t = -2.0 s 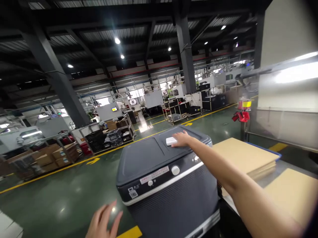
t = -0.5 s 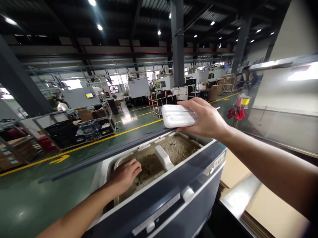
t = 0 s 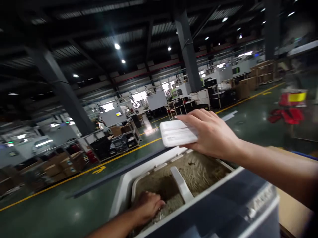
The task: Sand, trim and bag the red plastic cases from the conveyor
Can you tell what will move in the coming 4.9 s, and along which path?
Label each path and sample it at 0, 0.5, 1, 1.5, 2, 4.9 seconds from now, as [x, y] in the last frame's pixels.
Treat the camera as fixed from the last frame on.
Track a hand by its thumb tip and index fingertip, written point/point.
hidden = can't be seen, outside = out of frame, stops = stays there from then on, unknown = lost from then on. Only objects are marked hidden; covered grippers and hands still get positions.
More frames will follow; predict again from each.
flat white tissue pack: [180, 133] [179, 136] [180, 133] [179, 131] [178, 137] [285, 197]
left hand: [161, 201]/[157, 209] [164, 201]/[161, 205] [161, 199]/[162, 205] [163, 198]/[160, 201] [164, 209]/[160, 207] unknown
right hand: [180, 142]/[177, 118] [183, 142]/[178, 121] [182, 140]/[178, 119] [180, 140]/[177, 118] [184, 143]/[176, 122] [284, 175]/[283, 181]

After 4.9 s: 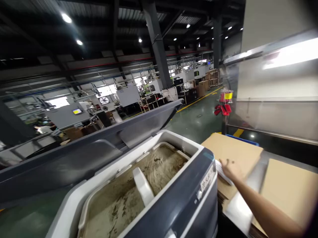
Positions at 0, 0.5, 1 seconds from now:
right hand: [223, 156]/[223, 160] [157, 169]/[158, 165] [156, 167]/[162, 169]

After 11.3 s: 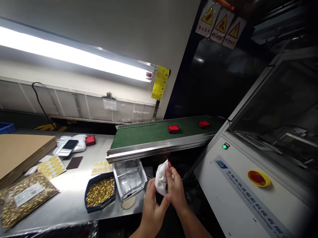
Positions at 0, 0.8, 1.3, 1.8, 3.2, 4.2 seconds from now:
crumpled white tissue: [162, 178] [166, 200] [148, 166] hidden [164, 237] [153, 208]
left hand: [168, 194]/[162, 181] [163, 186]/[170, 187] [148, 162]/[152, 169] unknown
right hand: [168, 170]/[165, 177] [190, 170]/[168, 156] [184, 183]/[159, 173] [190, 177]/[168, 162] [157, 196]/[157, 178] [185, 187]/[163, 171]

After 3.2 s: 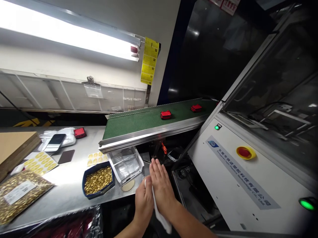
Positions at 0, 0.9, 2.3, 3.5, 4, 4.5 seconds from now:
crumpled white tissue: [160, 213] [148, 189] hidden [166, 191] [154, 190] [160, 184]
left hand: [150, 176]/[154, 185] [149, 179]/[151, 179] unknown
right hand: [152, 178]/[151, 163] [178, 168]/[156, 156] [204, 167]/[169, 151] [199, 171]/[164, 152] [206, 165]/[171, 149] [198, 172]/[161, 158]

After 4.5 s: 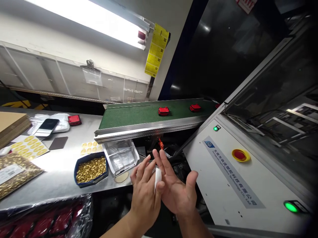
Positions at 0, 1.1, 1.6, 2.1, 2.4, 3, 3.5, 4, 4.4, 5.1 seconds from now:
crumpled white tissue: [158, 178] [152, 200] [147, 183] [155, 197] [159, 174] [162, 194] [142, 193] [148, 188] [162, 183] [156, 205]
left hand: [161, 181]/[164, 165] [146, 191]/[153, 180] [122, 166]/[142, 152] [125, 166]/[148, 155] [139, 178]/[152, 167] [121, 159]/[149, 150] [119, 168]/[146, 158] [107, 169]/[137, 154] [104, 174]/[137, 156] [141, 219]/[147, 164]
right hand: [199, 170]/[161, 153] [202, 161]/[172, 143] [144, 185]/[142, 185] [154, 169]/[150, 164] [158, 165]/[157, 162] [160, 183]/[159, 182] [141, 203]/[137, 203] [144, 199]/[141, 189] [157, 191]/[154, 186] [156, 205]/[155, 212]

